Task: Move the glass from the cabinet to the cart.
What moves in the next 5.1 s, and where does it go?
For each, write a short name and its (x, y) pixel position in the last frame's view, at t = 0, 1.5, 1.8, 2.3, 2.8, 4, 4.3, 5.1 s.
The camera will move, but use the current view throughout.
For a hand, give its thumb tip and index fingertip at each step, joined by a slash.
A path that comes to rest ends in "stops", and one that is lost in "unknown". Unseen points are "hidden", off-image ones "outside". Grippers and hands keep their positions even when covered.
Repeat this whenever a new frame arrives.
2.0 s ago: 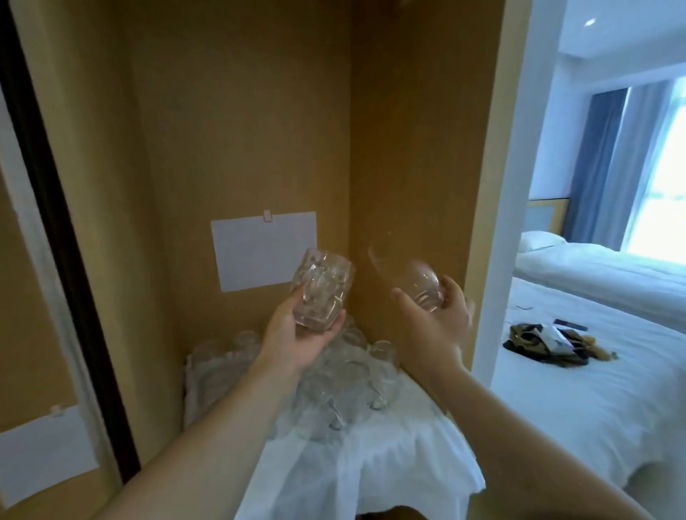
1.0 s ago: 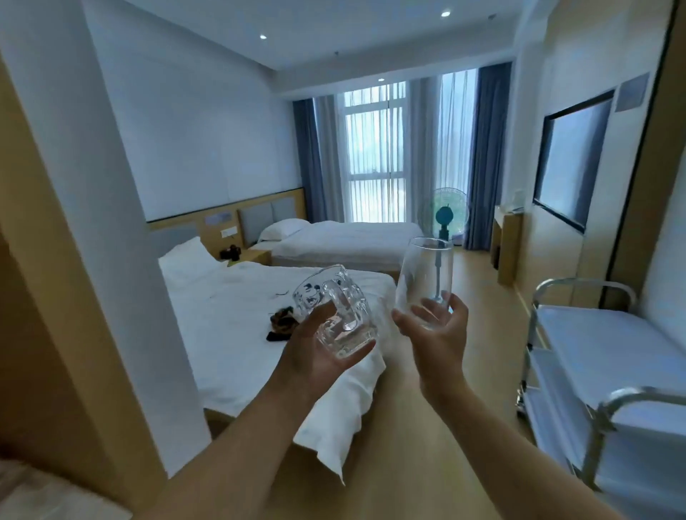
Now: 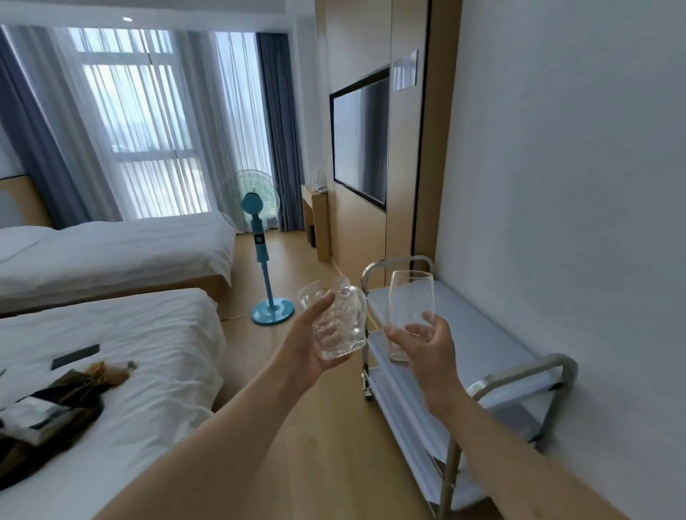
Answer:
clear glass mug with handle: (334, 318) (383, 273) (395, 279) (411, 282) (427, 287) (439, 282) stops
tall clear glass tumbler: (412, 314) (422, 269) (428, 267) (430, 260) (433, 267) (424, 267) (410, 269) (358, 302)
left hand: (342, 300)/(342, 308) (394, 254)/(380, 252) (404, 264)/(392, 255) (410, 269)/(411, 259) (419, 276)/(425, 265) (419, 273)/(426, 256) (402, 279)/(411, 265) (354, 315)/(362, 306)
right hand: (386, 325)/(419, 309) (411, 270)/(430, 275) (418, 268)/(438, 276) (421, 262)/(441, 271) (424, 270)/(443, 279) (416, 269)/(434, 280) (401, 272)/(420, 281) (348, 307)/(365, 310)

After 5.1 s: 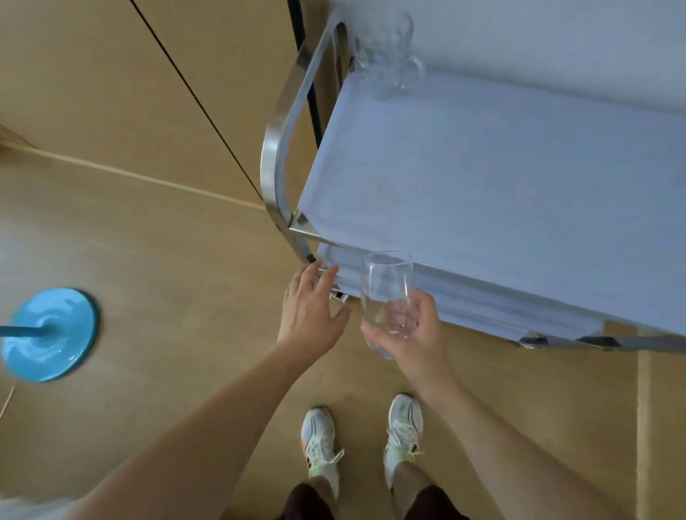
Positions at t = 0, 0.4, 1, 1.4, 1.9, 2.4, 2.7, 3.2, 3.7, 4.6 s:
tall clear glass tumbler: (388, 302) (371, 292) (380, 248) (376, 217) (364, 168) (364, 151) (362, 160) hidden hidden hidden
left hand: (348, 304)/(332, 266) (346, 297)/(337, 272) (359, 236)/(353, 220) (360, 235)/(354, 224) (359, 234)/(355, 225) (360, 233)/(355, 224) (360, 233)/(355, 224) (360, 264)/(354, 254) (385, 299)/(381, 261) unknown
right hand: (360, 328)/(394, 292) (353, 310)/(379, 280) (364, 256)/(390, 232) (361, 229)/(387, 207) (351, 180)/(377, 157) (351, 167)/(381, 143) (362, 192)/(389, 168) (381, 274)/(399, 251) (408, 317)/(439, 281) unknown

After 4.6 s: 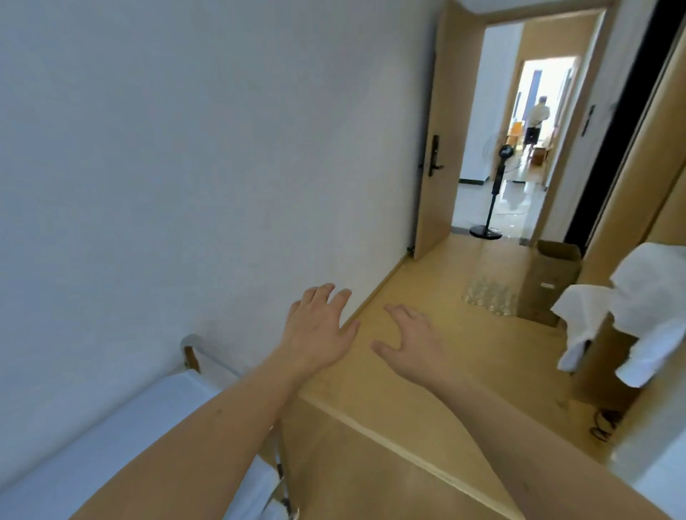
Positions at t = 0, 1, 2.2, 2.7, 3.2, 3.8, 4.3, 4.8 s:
left hand: (356, 318)/(346, 287) (501, 233)/(500, 214) (557, 205)/(561, 195) (600, 209)/(607, 200) (645, 201)/(659, 194) (685, 210)/outside outside outside
right hand: (370, 341)/(385, 305) (502, 249)/(521, 231) (560, 210)/(580, 200) (604, 212)/(626, 204) (648, 210)/(679, 203) outside outside outside

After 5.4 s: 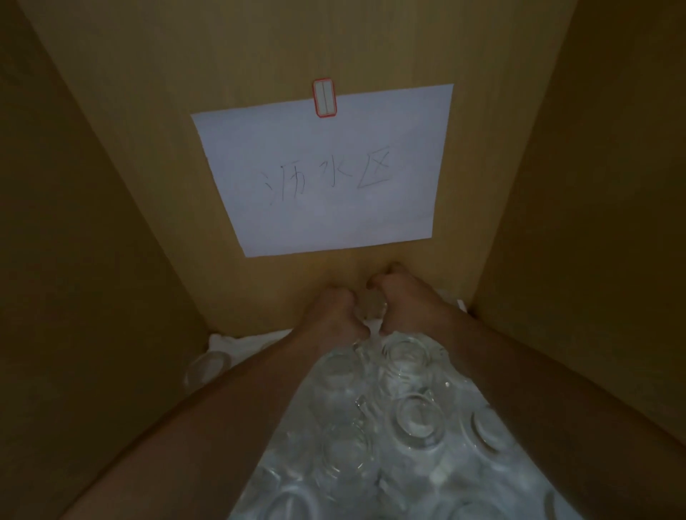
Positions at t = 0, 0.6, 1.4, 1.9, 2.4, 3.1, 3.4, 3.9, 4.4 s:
left hand: (364, 334)/(359, 316) (334, 259)/(285, 236) unknown
right hand: (381, 332)/(371, 284) (414, 258)/(511, 219) unknown

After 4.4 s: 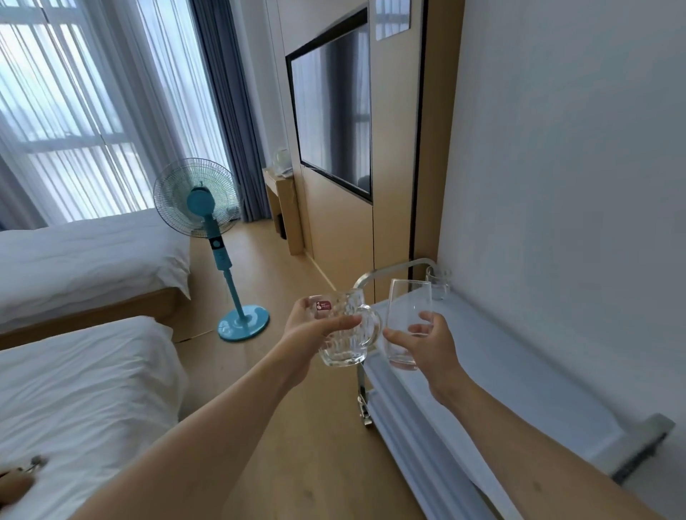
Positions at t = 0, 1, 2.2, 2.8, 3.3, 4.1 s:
glass mug with red sticker: (341, 329) (383, 285) (471, 312) (463, 310) (457, 310) (467, 307)
tall clear glass tumbler: (408, 324) (416, 293) (498, 321) (494, 313) (484, 316) (456, 307)
left hand: (364, 323)/(329, 302) (381, 270)/(372, 256) (462, 303)/(478, 281) (463, 303)/(473, 281) (457, 302)/(463, 279) (432, 284)/(438, 265)
right hand: (385, 329)/(415, 312) (396, 289)/(427, 292) (478, 315)/(506, 323) (476, 307)/(499, 317) (465, 310)/(489, 320) (437, 303)/(466, 309)

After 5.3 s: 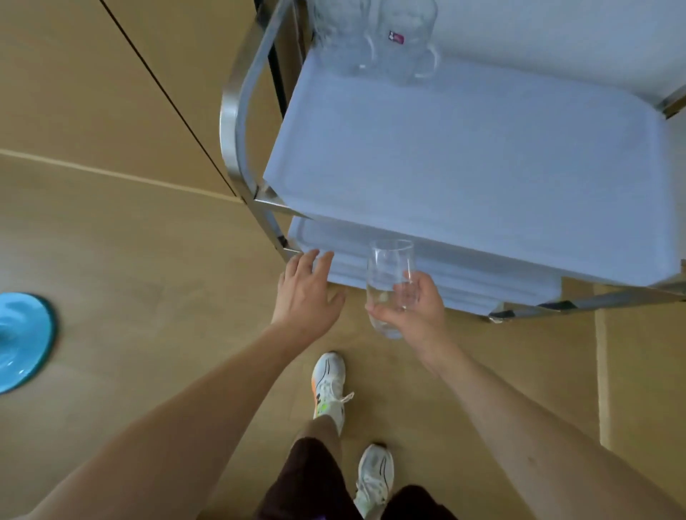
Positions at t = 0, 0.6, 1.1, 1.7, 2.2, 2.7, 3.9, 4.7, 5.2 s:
tall clear glass tumbler: (391, 287) (392, 255) (395, 219) (377, 180) (372, 140) (369, 130) hidden hidden hidden
left hand: (342, 290)/(325, 253) (359, 265)/(347, 238) (361, 230)/(353, 210) (354, 222)/(347, 213) (353, 221)/(346, 212) (354, 222)/(348, 212) (349, 243)/(339, 229) outside unknown
right hand: (364, 307)/(395, 277) (373, 269)/(398, 246) (373, 235)/(402, 212) (356, 199)/(384, 175) (351, 158)/(379, 136) (346, 152)/(376, 131) (367, 242)/(382, 221) (683, 97)/outside unknown

